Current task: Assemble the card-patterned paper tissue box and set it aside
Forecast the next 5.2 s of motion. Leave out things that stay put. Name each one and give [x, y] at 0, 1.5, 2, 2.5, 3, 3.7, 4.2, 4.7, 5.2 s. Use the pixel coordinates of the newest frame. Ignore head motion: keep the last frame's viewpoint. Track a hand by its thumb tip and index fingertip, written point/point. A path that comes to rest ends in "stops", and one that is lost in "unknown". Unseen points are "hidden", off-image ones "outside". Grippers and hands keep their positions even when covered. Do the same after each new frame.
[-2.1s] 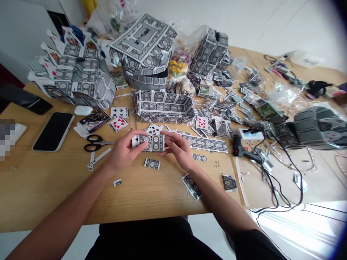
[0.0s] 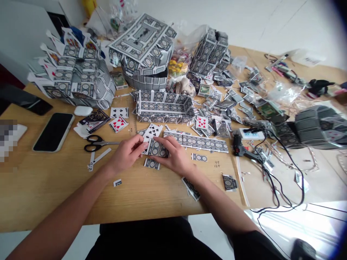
larger folded playing-card piece: [157, 149] [162, 137] [170, 131] [172, 135] [164, 143] [166, 144] [166, 143] [165, 145] [164, 149]
small patterned card piece: hidden hidden hidden [144, 139] [139, 133] [153, 153] [144, 139] [144, 137] [148, 142]
left hand: [148, 144]/[143, 149] [147, 145]/[145, 142] [143, 144]/[147, 138] [145, 145]/[145, 133] [142, 139]/[140, 128] [156, 162]/[155, 144] [147, 145]/[145, 131] [145, 143]/[145, 130] [146, 146]/[152, 136]
right hand: [150, 158]/[151, 137] [163, 140]/[167, 138] [174, 130]/[178, 129] [169, 135]/[175, 130] [164, 140]/[166, 139] [164, 139]/[167, 137] [164, 137]/[166, 136] [162, 140]/[163, 137] [159, 144]/[159, 144]

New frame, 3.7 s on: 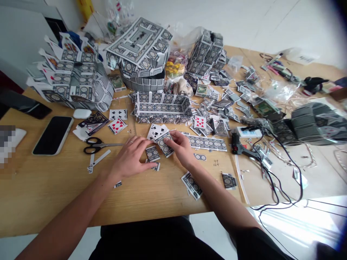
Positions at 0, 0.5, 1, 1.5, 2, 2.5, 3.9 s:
larger folded playing-card piece: [165, 144] [165, 143] [164, 145] [164, 150] [164, 156] [166, 160] [169, 164]
small patterned card piece: [152, 153] [143, 139] [143, 137] [147, 143] [149, 147] [150, 151] [150, 157]
left hand: [156, 162]/[154, 144] [146, 146]/[144, 132] [144, 143]/[144, 130] [145, 147]/[151, 136] [144, 149]/[154, 141] [147, 152]/[155, 144] [149, 160]/[156, 150]
right hand: [163, 139]/[166, 137] [163, 137]/[165, 136] [161, 141]/[162, 137] [158, 144]/[158, 144] [157, 145]/[159, 151] [159, 148]/[161, 154] [159, 153]/[168, 159]

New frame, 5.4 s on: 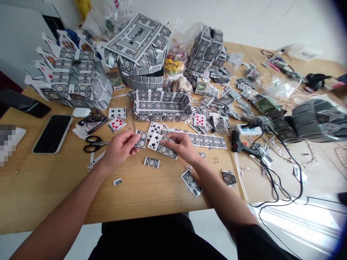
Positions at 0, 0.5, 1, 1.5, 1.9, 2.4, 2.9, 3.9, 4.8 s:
small patterned card piece: [141, 139] [142, 140] [143, 139] [143, 139] [143, 139] [144, 142] [149, 146] [146, 147] [147, 149]
slotted card-patterned tissue box lid: [68, 72] [68, 72] [68, 72] [68, 72] [68, 72] [68, 72] [68, 72] [68, 72] [64, 65]
left hand: [143, 136]/[136, 144] [144, 136]/[138, 144] [144, 136]/[139, 144] [144, 137]/[139, 145] [144, 137]/[138, 145] [145, 139]/[140, 146] [149, 144]/[142, 149] [148, 155]/[147, 142] [66, 99]/[62, 77]

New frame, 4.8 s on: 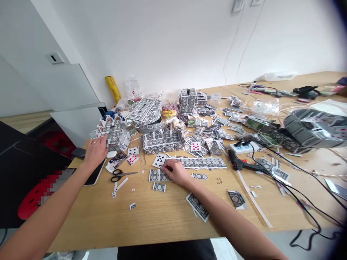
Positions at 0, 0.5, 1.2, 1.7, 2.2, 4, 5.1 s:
slotted card-patterned tissue box lid: [108, 130] [109, 128] [143, 162] [162, 159] [154, 146] [154, 154] [156, 162]
left hand: [107, 147]/[107, 136] [106, 138]/[104, 138] [122, 161]/[123, 158] [155, 178]/[157, 146] [147, 160]/[147, 135] [161, 154]/[166, 149] [162, 167]/[171, 155]
right hand: [164, 168]/[162, 171] [163, 167]/[163, 170] [160, 159]/[159, 158] [171, 155]/[168, 155] [174, 141]/[169, 148] [184, 160]/[180, 147] [185, 156]/[180, 153]

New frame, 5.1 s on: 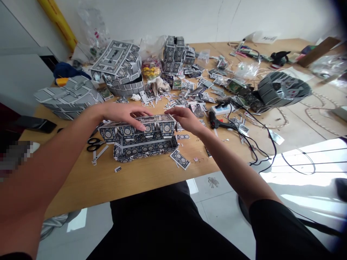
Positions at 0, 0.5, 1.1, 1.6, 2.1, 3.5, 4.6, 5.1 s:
slotted card-patterned tissue box lid: [139, 126] [145, 133] [145, 133] [146, 135] [145, 134] [148, 136] stops
left hand: [145, 128]/[155, 117] [148, 148]/[155, 122] [149, 150]/[156, 123] [149, 151]/[156, 125] [147, 148]/[155, 123] [150, 153]/[156, 126] [150, 153]/[155, 126] [146, 152]/[148, 131]
right hand: [170, 117]/[164, 115] [171, 122]/[168, 120] [170, 123]/[169, 122] [172, 125]/[170, 125] [172, 124]/[170, 124] [177, 144]/[177, 136] [173, 151]/[168, 142] [172, 152]/[168, 142]

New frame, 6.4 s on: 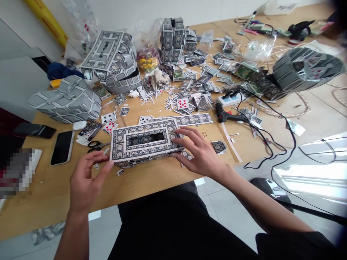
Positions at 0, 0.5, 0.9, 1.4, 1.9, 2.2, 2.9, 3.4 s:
left hand: [112, 162]/[101, 153] [118, 163]/[108, 151] [120, 163]/[113, 155] [121, 162]/[114, 157] stops
right hand: [172, 154]/[170, 142] [165, 154]/[158, 140] [166, 153]/[157, 140] [166, 152]/[157, 140] [167, 151]/[156, 140] [167, 152]/[156, 140] [176, 151]/[167, 145] [160, 154]/[150, 148]

